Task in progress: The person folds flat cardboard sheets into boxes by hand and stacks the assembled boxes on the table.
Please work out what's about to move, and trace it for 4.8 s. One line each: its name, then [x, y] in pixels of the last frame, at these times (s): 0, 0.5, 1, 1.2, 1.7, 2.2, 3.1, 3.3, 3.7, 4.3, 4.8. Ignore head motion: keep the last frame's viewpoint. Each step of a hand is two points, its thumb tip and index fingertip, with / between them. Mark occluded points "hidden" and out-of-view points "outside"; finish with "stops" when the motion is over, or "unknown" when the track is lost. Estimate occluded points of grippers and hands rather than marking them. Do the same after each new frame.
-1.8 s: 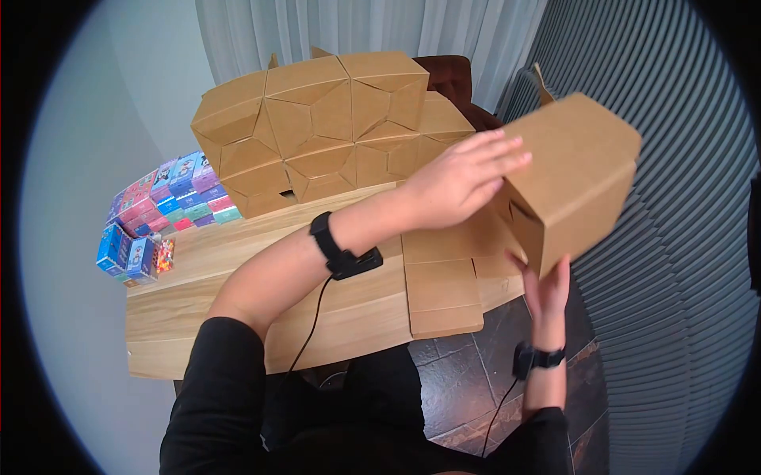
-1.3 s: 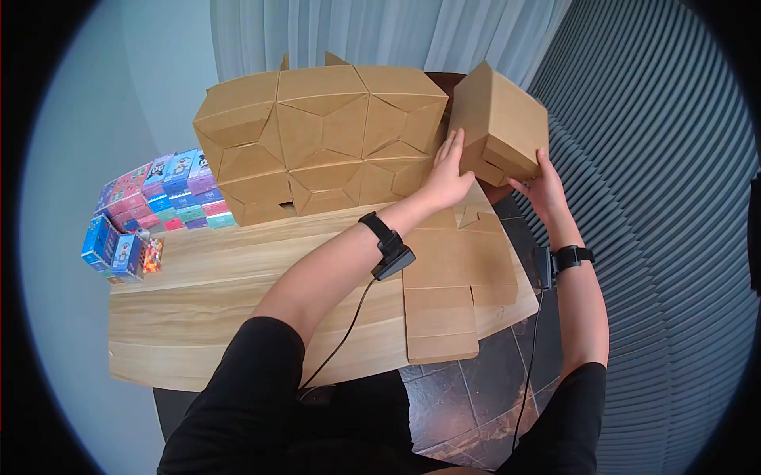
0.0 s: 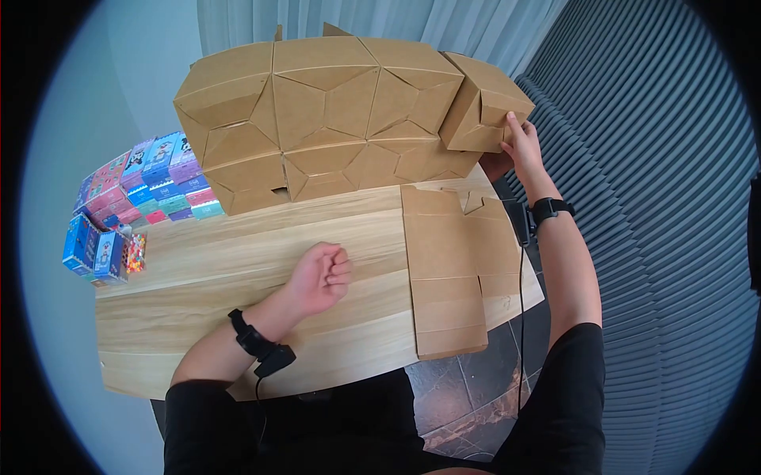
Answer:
brown cardboard box with open flaps: [457, 264] [457, 264] [457, 264] [457, 264] [453, 268] [449, 275] [437, 283] [394, 309] [395, 319] [264, 320] [267, 329]
left hand: [338, 244]/[334, 259] [331, 263]/[323, 278] [334, 267]/[327, 281] [339, 269]/[340, 281] [340, 275]/[345, 284] [341, 276]/[347, 284] [342, 278]/[339, 287] [341, 275]/[344, 283] [328, 272]/[343, 277] [184, 282]/[214, 277] [175, 279]/[200, 265]
right hand: [511, 112]/[516, 119] [494, 130]/[498, 131] [477, 181]/[490, 174] [466, 219]/[482, 210] [442, 238]/[469, 223] [429, 226]/[452, 202] [435, 217]/[443, 228] [449, 214]/[452, 232] [419, 215]/[400, 222] [246, 205]/[239, 214] [224, 225]/[219, 233]

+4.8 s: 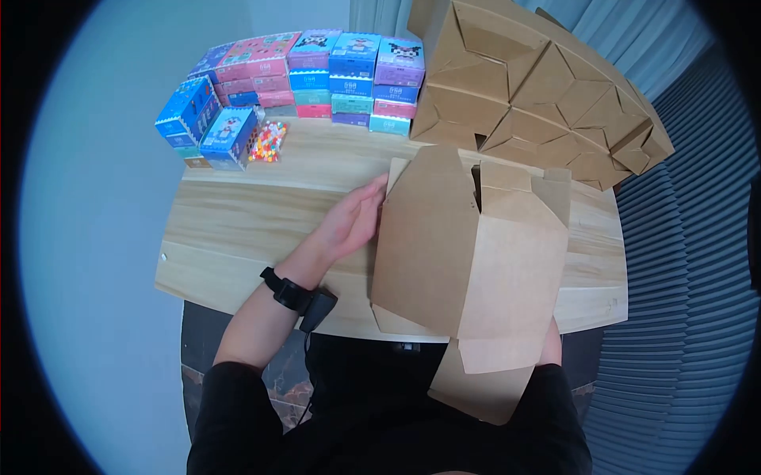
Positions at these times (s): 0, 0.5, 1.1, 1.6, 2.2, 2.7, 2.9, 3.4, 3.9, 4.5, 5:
brown cardboard box with open flaps: [470, 267] [466, 274] [475, 279] [461, 287] [511, 256] [566, 262] [512, 287] [474, 290] [496, 301] [513, 311] [503, 301]
left hand: [377, 180]/[406, 176] [381, 193]/[403, 196] [371, 185]/[393, 182] [361, 181]/[394, 175] [354, 171]/[380, 171] [382, 198]/[401, 216] [388, 203]/[413, 223] [394, 202]/[419, 219] [428, 240]/[450, 218] [507, 271]/[489, 273] [455, 247]/[446, 245]
right hand: [493, 148]/[479, 152] [488, 164]/[475, 167] [493, 193]/[480, 196] [496, 199]/[481, 203] [650, 190]/[631, 188] [655, 383]/[659, 330] [597, 411]/[605, 366] [508, 325]/[526, 322] [524, 338]/[538, 343] [531, 355]/[549, 356] [543, 346]/[548, 341]

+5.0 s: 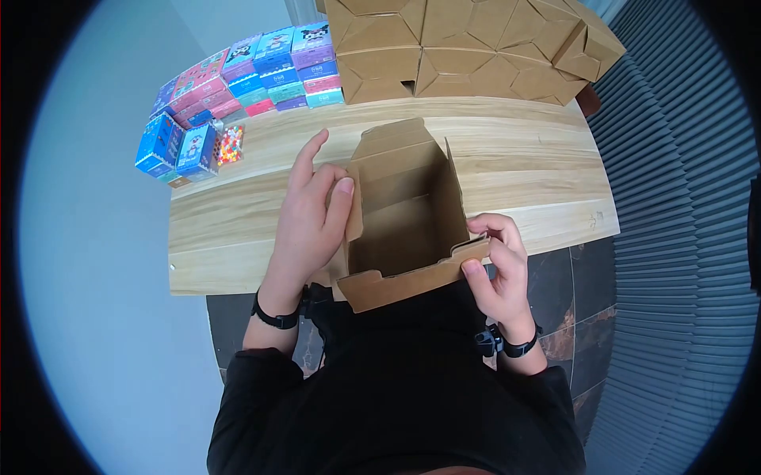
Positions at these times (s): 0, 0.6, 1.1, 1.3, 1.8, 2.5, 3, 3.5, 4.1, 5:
brown cardboard box with open flaps: [404, 220] [397, 230] [385, 238] [383, 238] [393, 242] [393, 259] [390, 233] [396, 240] [420, 208] [445, 268]
left hand: [345, 183]/[345, 184] [361, 217]/[361, 193] [274, 199]/[323, 197] [322, 240]/[321, 187] [334, 239]/[327, 180] [279, 298]/[222, 262] [319, 220]/[317, 166] [328, 238]/[330, 178] [319, 174]/[335, 155] [356, 237]/[369, 231]
right hand: [464, 259]/[472, 254] [454, 258]/[455, 253] [455, 253]/[455, 225] [453, 250]/[467, 207] [449, 234]/[481, 172] [485, 279]/[509, 214] [460, 231]/[477, 179] [468, 246]/[470, 190] [485, 213]/[497, 161] unknown

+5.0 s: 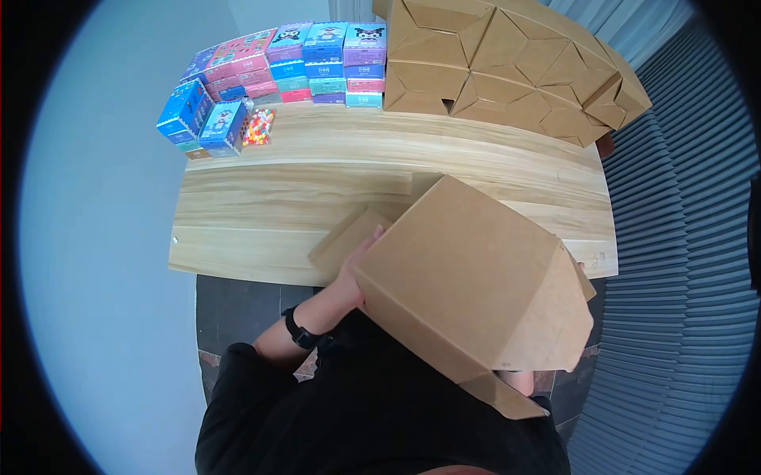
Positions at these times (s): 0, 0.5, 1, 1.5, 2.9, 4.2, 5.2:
brown cardboard box with open flaps: [464, 285] [460, 281] [473, 232] [453, 228] [463, 249] [446, 224] [449, 230]
left hand: [383, 243]/[395, 239] [403, 224]/[399, 190] [375, 199]/[378, 165] [397, 259]/[381, 182] [386, 254]/[400, 195] [417, 222]/[433, 151] [422, 219]/[441, 190]

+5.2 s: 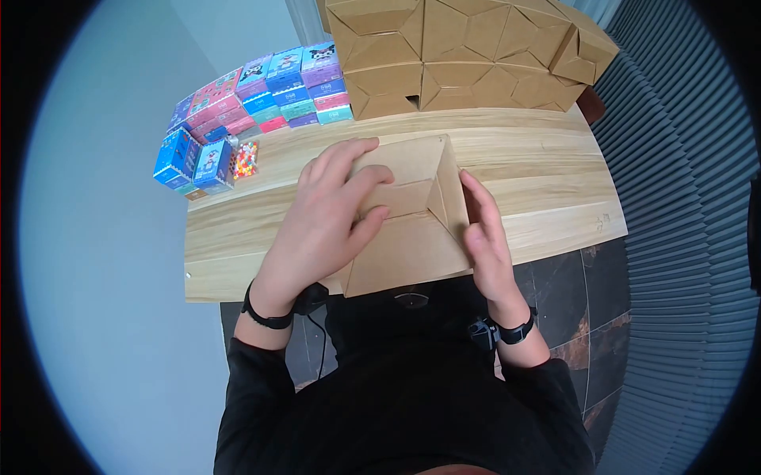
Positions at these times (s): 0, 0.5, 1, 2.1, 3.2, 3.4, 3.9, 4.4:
brown cardboard box with open flaps: [402, 216] [394, 246] [427, 271] [425, 231] [445, 215] [459, 216] [502, 242] outside
left hand: [374, 210]/[382, 180] [323, 222]/[336, 193] [355, 317]/[378, 296] [356, 270]/[360, 261] [414, 277]/[409, 266] [434, 301]/[439, 278] [343, 159]/[351, 165] [323, 148]/[316, 166]
right hand: [461, 229]/[464, 175] [463, 254]/[451, 237] [509, 248]/[504, 211] [479, 261]/[497, 219] [485, 309]/[493, 277] [470, 305]/[482, 269] [538, 290]/[544, 289] unknown

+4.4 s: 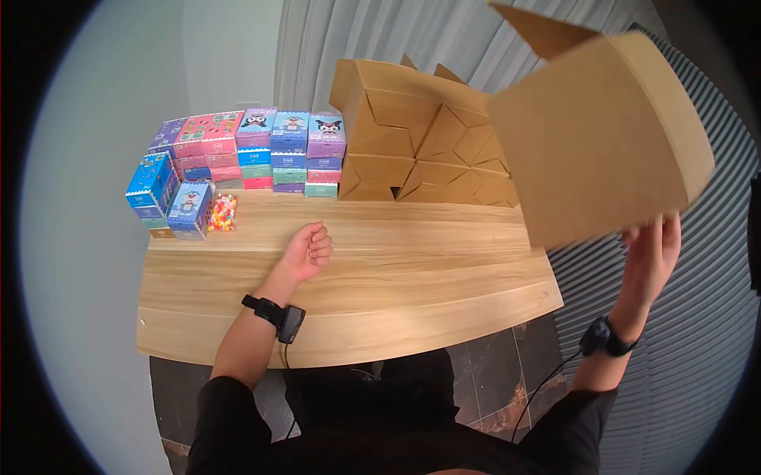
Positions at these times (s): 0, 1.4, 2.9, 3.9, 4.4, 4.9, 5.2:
brown cardboard box with open flaps: [594, 142] [427, 59] [440, 60] [440, 60] [446, 63] [435, 59] [450, 75]
left hand: [322, 223]/[313, 239] [345, 249]/[328, 256] [346, 246]/[329, 258] [399, 227]/[395, 234] [468, 52]/[491, 29] [459, 47]/[459, 32] [458, 65]/[457, 52]
right hand: [654, 211]/[651, 196] [477, 41]/[485, 32] [404, 227]/[410, 236] [409, 227]/[421, 239] stops

